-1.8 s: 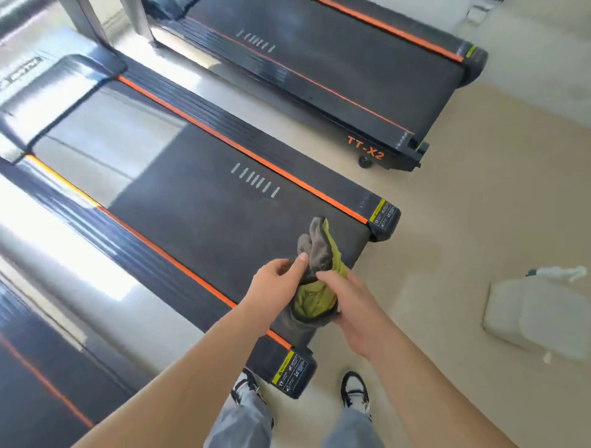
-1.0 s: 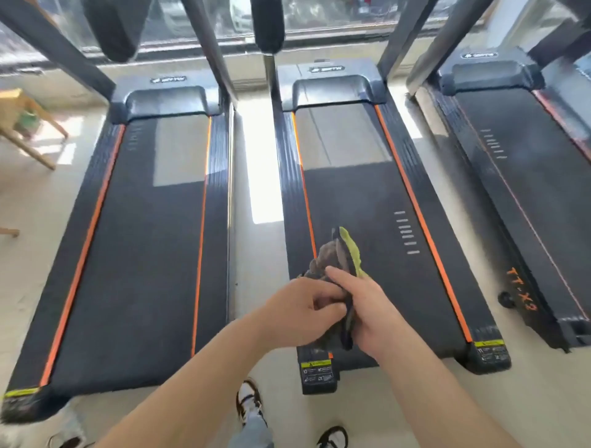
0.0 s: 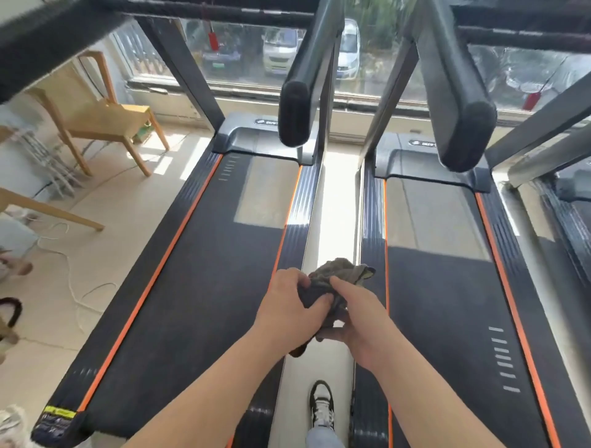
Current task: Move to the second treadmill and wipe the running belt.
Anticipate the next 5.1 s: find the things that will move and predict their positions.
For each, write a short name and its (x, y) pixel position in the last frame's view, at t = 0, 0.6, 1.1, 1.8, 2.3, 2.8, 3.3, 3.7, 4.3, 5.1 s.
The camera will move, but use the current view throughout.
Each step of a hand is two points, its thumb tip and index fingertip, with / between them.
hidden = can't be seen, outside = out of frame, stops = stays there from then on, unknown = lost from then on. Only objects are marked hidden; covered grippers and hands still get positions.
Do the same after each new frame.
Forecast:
gray and green rag: (331, 282) (276, 216) (237, 233) (250, 267) (261, 247) (264, 227) (269, 213) (262, 202) (246, 194) (282, 186)
left hand: (328, 295)/(310, 282) (286, 229)/(268, 214) (232, 233)/(222, 228) (235, 265)/(234, 259) (248, 247)/(244, 247) (267, 226)/(255, 228) (271, 217)/(270, 218) (261, 204)/(251, 198) (243, 196)/(238, 188) (283, 191)/(280, 188)
right hand: (333, 282)/(318, 284) (279, 210)/(269, 216) (234, 216)/(238, 227) (249, 262)/(239, 261) (251, 243)/(252, 239) (264, 210)/(263, 210) (282, 207)/(265, 200) (273, 184)/(264, 181) (268, 183)/(248, 176) (269, 184)/(248, 177)

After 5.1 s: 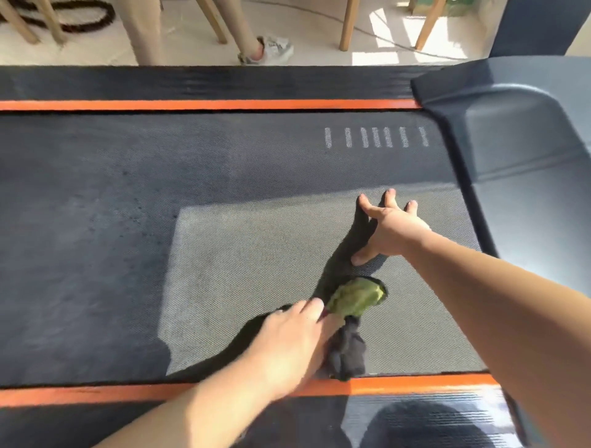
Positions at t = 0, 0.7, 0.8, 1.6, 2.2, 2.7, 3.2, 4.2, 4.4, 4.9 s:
gray and green rag: (347, 328) (286, 296) (319, 323) (422, 309) (379, 302) (355, 300) (349, 250) (357, 165) (338, 180) (333, 181)
left hand: (322, 337)/(337, 318) (281, 327)/(278, 301) (300, 344)/(310, 317) (407, 327)/(410, 309) (353, 300)/(362, 283) (345, 299)/(335, 254) (263, 354)/(234, 277) (285, 272)/(262, 196) stops
right hand: (348, 269)/(357, 196) (348, 270)/(361, 198) (363, 262)/(378, 197) (463, 243)/(513, 211) (464, 244)/(517, 212) (369, 278)/(361, 237) (324, 292)/(316, 247) (329, 177)/(340, 169) (335, 190)/(334, 177) (330, 185)/(338, 181)

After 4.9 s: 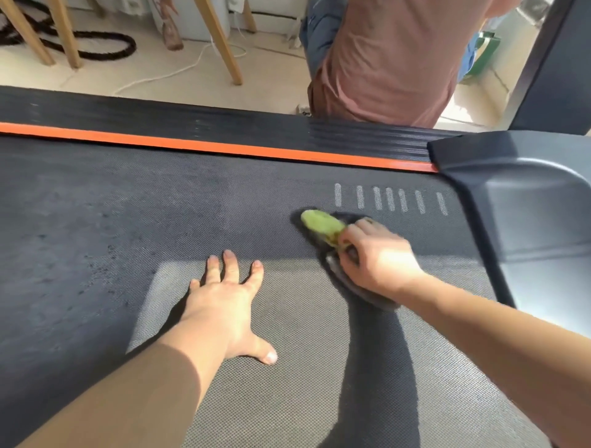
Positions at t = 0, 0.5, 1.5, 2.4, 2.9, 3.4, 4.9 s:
gray and green rag: (342, 248) (303, 264) (369, 242) (342, 201) (340, 203) (339, 198) (318, 209)
right hand: (339, 253)/(347, 247) (314, 294)/(304, 268) (374, 260)/(373, 242) (309, 213)/(323, 200) (322, 209)/(332, 202) (325, 203)/(331, 190) (309, 210)/(314, 193)

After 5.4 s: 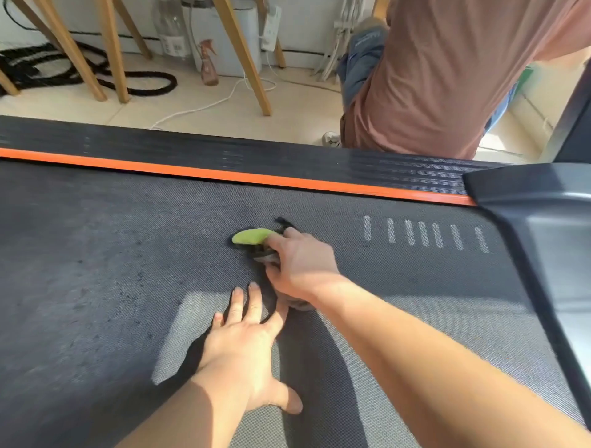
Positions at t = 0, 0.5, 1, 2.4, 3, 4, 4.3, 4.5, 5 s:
gray and green rag: (272, 251) (410, 238) (482, 238) (382, 221) (275, 242) (420, 219) (340, 235) (368, 243) (376, 261)
right hand: (265, 263)/(269, 247) (387, 234)/(399, 225) (472, 233)/(482, 227) (384, 225)/(392, 211) (272, 257)/(279, 240) (418, 217)/(432, 209) (320, 252)/(329, 236) (370, 255)/(370, 238) (356, 274)/(371, 264)

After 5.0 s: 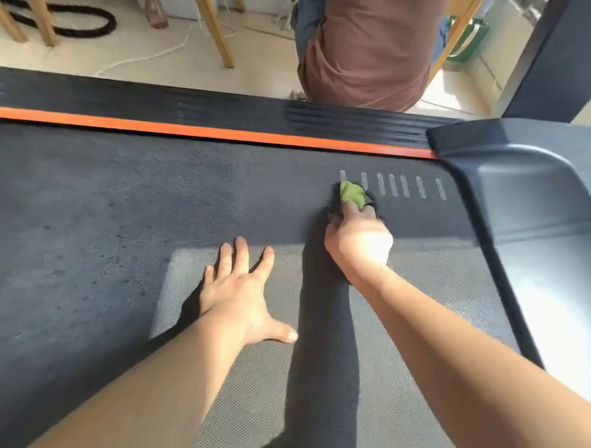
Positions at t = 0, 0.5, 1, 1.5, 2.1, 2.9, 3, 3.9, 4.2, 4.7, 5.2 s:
gray and green rag: (354, 211) (247, 332) (363, 339) (354, 330) (527, 389) (291, 331) (179, 348) outside outside outside outside
left hand: (302, 332)/(269, 238) (155, 410)/(161, 334) (155, 446)/(162, 361) (219, 403)/(241, 339) (321, 429)/(329, 359) outside/(125, 404) outside/(96, 404) outside (23, 393)/outside outside (7, 406)/outside
right hand: (336, 223)/(349, 214) (207, 364)/(231, 348) (349, 346)/(369, 335) (348, 348)/(362, 333) (512, 391)/(526, 378) (263, 327)/(282, 321) (148, 373)/(171, 352) outside/(134, 320) outside/(132, 314) stops

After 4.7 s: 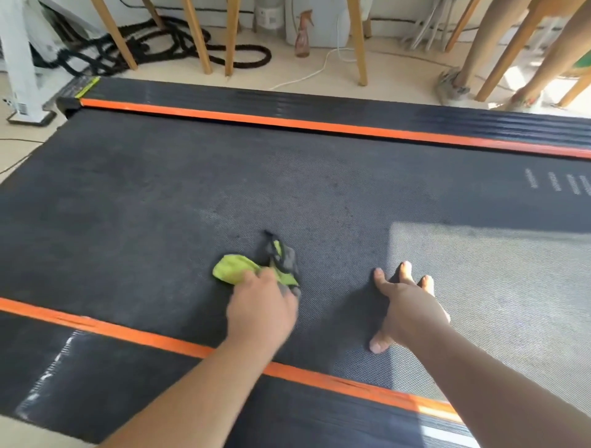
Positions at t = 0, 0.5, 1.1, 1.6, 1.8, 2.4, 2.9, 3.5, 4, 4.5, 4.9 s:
gray and green rag: (264, 272) (294, 288) (319, 310) (314, 297) (282, 252) (309, 222) (367, 266) (316, 211) (367, 252) (371, 227) (358, 209)
left hand: (290, 288)/(271, 284) (322, 307)/(306, 301) (336, 338)/(319, 321) (322, 322)/(308, 303) (290, 259)/(273, 254) (321, 242)/(308, 238) (360, 284)/(349, 273) (326, 224)/(312, 219) (372, 279)/(358, 267) (367, 240)/(355, 228) (360, 221)/(347, 212)
right hand: (368, 354)/(371, 265) (369, 355)/(374, 266) (369, 355)/(374, 266) (368, 353)/(373, 264) (388, 318)/(390, 251) (393, 316)/(397, 244) (395, 318)/(397, 252) (396, 317)/(398, 246) stops

